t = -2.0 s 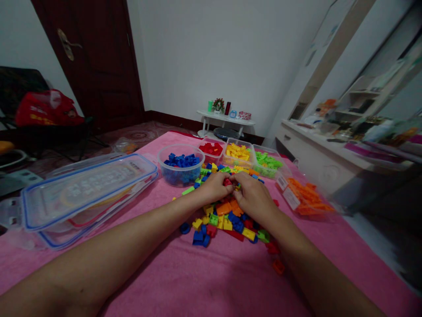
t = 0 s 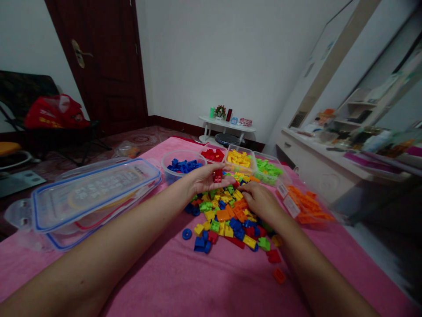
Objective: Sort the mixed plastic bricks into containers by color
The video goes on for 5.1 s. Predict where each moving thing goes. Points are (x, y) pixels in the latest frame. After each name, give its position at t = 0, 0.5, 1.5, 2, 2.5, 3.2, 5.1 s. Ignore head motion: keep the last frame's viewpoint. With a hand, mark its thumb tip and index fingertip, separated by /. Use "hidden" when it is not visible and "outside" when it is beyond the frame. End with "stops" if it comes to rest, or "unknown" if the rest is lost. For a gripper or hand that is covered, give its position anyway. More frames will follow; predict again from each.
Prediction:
small bunch of red bricks: (218, 175) (220, 185) (227, 177) (232, 178) hidden hidden hidden
left hand: (225, 167)/(231, 168) (234, 179)/(239, 179) (233, 168)/(239, 172) (243, 172)/(244, 177) unknown
right hand: (244, 192)/(237, 189) (244, 191)/(236, 188) (241, 177)/(241, 169) (260, 165)/(258, 160) (270, 163)/(267, 161) (251, 194)/(245, 192) (259, 173)/(256, 171)

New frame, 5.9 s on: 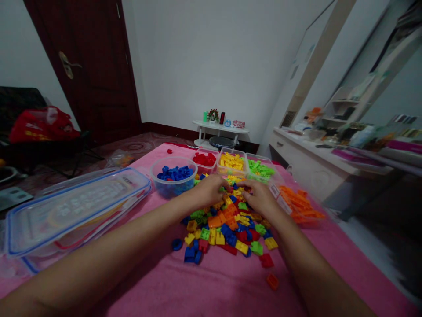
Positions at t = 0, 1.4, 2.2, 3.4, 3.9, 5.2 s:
small yellow brick: hidden (227, 183) (218, 191) hidden (175, 192) (175, 192)
left hand: (224, 193)/(231, 191) (225, 181)/(228, 181) (225, 175)/(232, 184) (204, 165)/(209, 164) (213, 194)/(219, 183) (227, 178)/(238, 186)
right hand: (244, 191)/(236, 185) (232, 184)/(227, 177) (225, 190)/(224, 178) (253, 174)/(250, 172) (250, 202)/(242, 195) (226, 186)/(223, 175)

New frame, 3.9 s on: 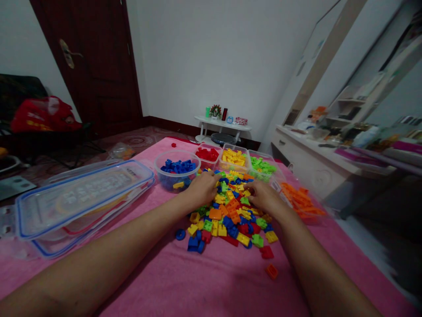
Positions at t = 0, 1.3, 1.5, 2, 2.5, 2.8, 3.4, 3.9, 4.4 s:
handful of yellow bricks: hidden (230, 182) (224, 188) (224, 190) (181, 149) (179, 154) (175, 165) stops
left hand: (215, 188)/(222, 178) (231, 172)/(242, 181) (229, 173)/(240, 180) (235, 177)/(237, 178) (188, 150)/(189, 150) (191, 159)/(188, 151) (223, 201)/(226, 202) (218, 180)/(223, 176) (174, 168)/(184, 160)
right hand: (252, 197)/(244, 190) (231, 180)/(227, 170) (230, 180)/(227, 173) (233, 174)/(231, 168) (243, 169)/(241, 170) (243, 170)/(241, 170) (229, 200)/(225, 190) stops

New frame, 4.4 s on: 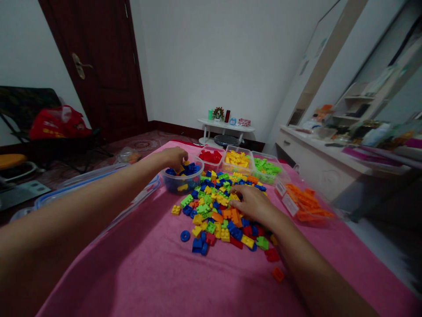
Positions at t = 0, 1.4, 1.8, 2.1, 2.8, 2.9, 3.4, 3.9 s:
handful of yellow bricks: (181, 168) (236, 153) hidden hidden hidden hidden hidden hidden
left hand: (178, 170)/(187, 162) (240, 155)/(235, 149) (209, 159)/(208, 158) (181, 176)/(188, 174) (181, 177)/(181, 179) (178, 182)/(179, 183) (182, 189)/(182, 186) (183, 193)/(182, 189)

